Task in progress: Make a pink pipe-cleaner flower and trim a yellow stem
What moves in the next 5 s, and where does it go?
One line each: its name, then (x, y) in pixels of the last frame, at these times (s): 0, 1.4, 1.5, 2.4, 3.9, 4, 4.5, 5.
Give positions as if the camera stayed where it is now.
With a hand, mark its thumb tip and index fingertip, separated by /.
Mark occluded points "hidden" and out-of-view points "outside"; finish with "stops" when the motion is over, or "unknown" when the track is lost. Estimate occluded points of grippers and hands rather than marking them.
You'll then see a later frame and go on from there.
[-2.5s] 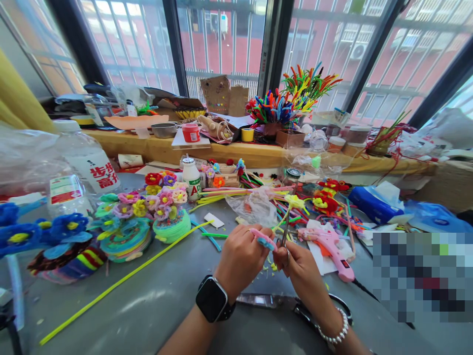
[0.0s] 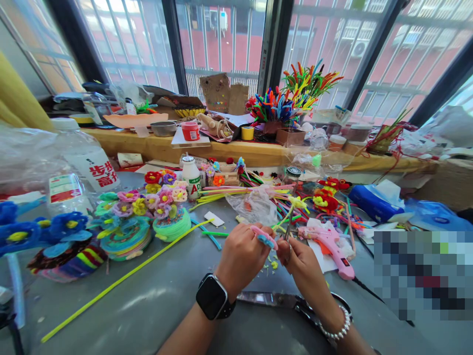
small metal scissors: (287, 235) (286, 235) (286, 235) (276, 240) (274, 244) (274, 245) (273, 251) (271, 250)
yellow pipe-cleaner flower with stem: (296, 204) (295, 204) (294, 204) (284, 196) (276, 191) (273, 192) (274, 191) (268, 192)
pink and blue pipe-cleaner flower: (265, 238) (263, 235) (263, 235) (248, 225) (245, 221) stops
left hand: (271, 238)/(271, 240) (268, 238)/(270, 239) (269, 238)/(271, 239) (257, 230)/(262, 230) (269, 234)/(268, 236) (271, 236)/(268, 237) (271, 239)/(267, 239) (270, 238)/(264, 241)
right hand: (280, 240)/(282, 262) (277, 241)/(282, 262) (278, 240)/(283, 262) (269, 250)/(270, 269) (267, 257)/(267, 267) (267, 260)/(267, 268) (264, 262)/(272, 276) (261, 257)/(271, 275)

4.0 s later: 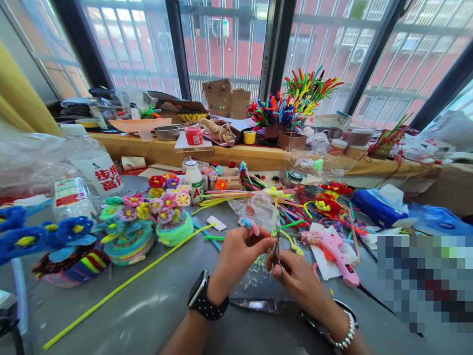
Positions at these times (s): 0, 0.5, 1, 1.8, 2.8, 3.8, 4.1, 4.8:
right hand: (271, 266)/(270, 274) (268, 268)/(276, 282) (265, 263)/(274, 281) (268, 258)/(280, 282) (271, 265)/(273, 282) (272, 256)/(277, 277) (276, 262)/(269, 277) (273, 260)/(271, 280)

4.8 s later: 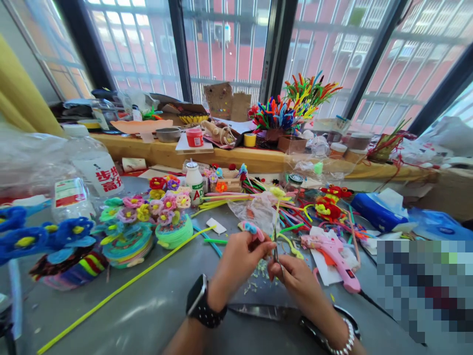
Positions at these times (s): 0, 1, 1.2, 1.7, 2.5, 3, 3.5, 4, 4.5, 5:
small metal scissors: (276, 251) (278, 250) (279, 250) (282, 248) (283, 246) (284, 246) (283, 248) stops
yellow pipe-cleaner flower with stem: (279, 196) (286, 194) (278, 192) (284, 192) (295, 198) (303, 200) (304, 206) (296, 203) (296, 209) (288, 204)
pink and blue pipe-cleaner flower: (252, 230) (264, 239) (263, 239) (260, 236) (265, 241) (257, 234) (259, 236) (256, 233) (257, 235) (259, 236)
left hand: (274, 244)/(271, 250) (272, 245)/(274, 243) (270, 246)/(274, 245) (266, 242)/(269, 240) (273, 247)/(276, 245) (268, 240)/(273, 240) (269, 243)/(272, 245) (275, 242)/(275, 245) (266, 241)/(267, 242) (268, 242)/(267, 248)
right hand: (274, 263)/(271, 284) (276, 265)/(272, 279) (272, 261)/(277, 280) (276, 256)/(279, 281) (274, 254)/(281, 275) (273, 253)/(280, 276) (274, 256)/(279, 276) (273, 253)/(281, 274) (274, 261)/(275, 280) (272, 256)/(278, 278)

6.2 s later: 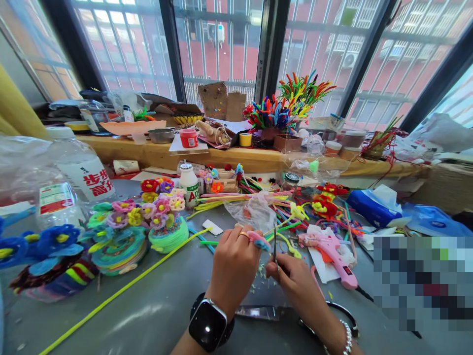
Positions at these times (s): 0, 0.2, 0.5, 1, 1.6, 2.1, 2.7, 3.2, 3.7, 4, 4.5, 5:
yellow pipe-cleaner flower with stem: (296, 212) (294, 209) (293, 206) (290, 206) (290, 208) (289, 214) (291, 215) (292, 215) (288, 216) (288, 217) (279, 213) (283, 215)
left hand: (258, 240)/(260, 242) (263, 243)/(263, 246) (265, 243)/(264, 248) (265, 242)/(265, 249) (269, 243)/(268, 239) (264, 243)/(266, 242) (264, 244)/(265, 245) (267, 245)/(269, 243) (264, 245)/(268, 245) (267, 245)/(267, 249) stops
right hand: (267, 262)/(271, 282) (272, 262)/(271, 281) (272, 257)/(276, 280) (274, 258)/(276, 282) (273, 254)/(281, 278) (270, 260)/(272, 283) (270, 256)/(278, 279) (269, 256)/(276, 278) (269, 256)/(275, 279) (271, 261)/(270, 283) (268, 260)/(272, 285) (270, 262)/(269, 283)

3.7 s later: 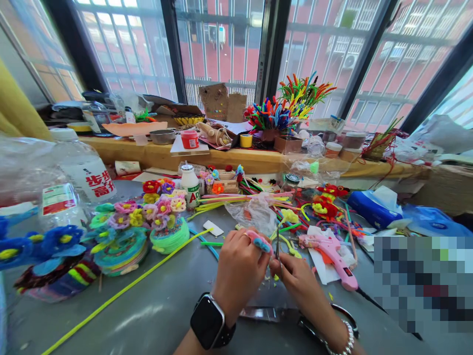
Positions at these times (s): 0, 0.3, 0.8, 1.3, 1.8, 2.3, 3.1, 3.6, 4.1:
yellow pipe-cleaner flower with stem: (289, 217) (289, 218) (280, 214) (283, 216) (281, 212) (279, 212) (288, 218) (285, 215) (283, 214)

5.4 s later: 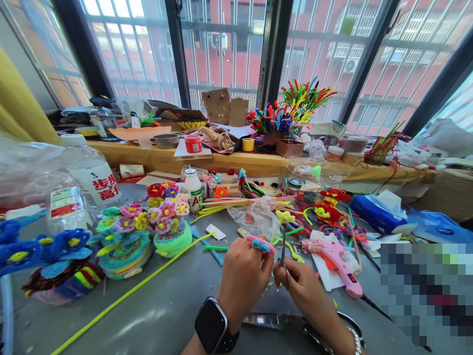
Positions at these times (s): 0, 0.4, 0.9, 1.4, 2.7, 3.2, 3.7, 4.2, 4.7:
right hand: (277, 267)/(282, 290) (276, 268)/(279, 288) (277, 266)/(280, 287) (278, 264)/(284, 291) (278, 269)/(272, 289) (278, 271)/(277, 289) (279, 265)/(280, 291) (277, 263)/(283, 291) (276, 269)/(275, 289)

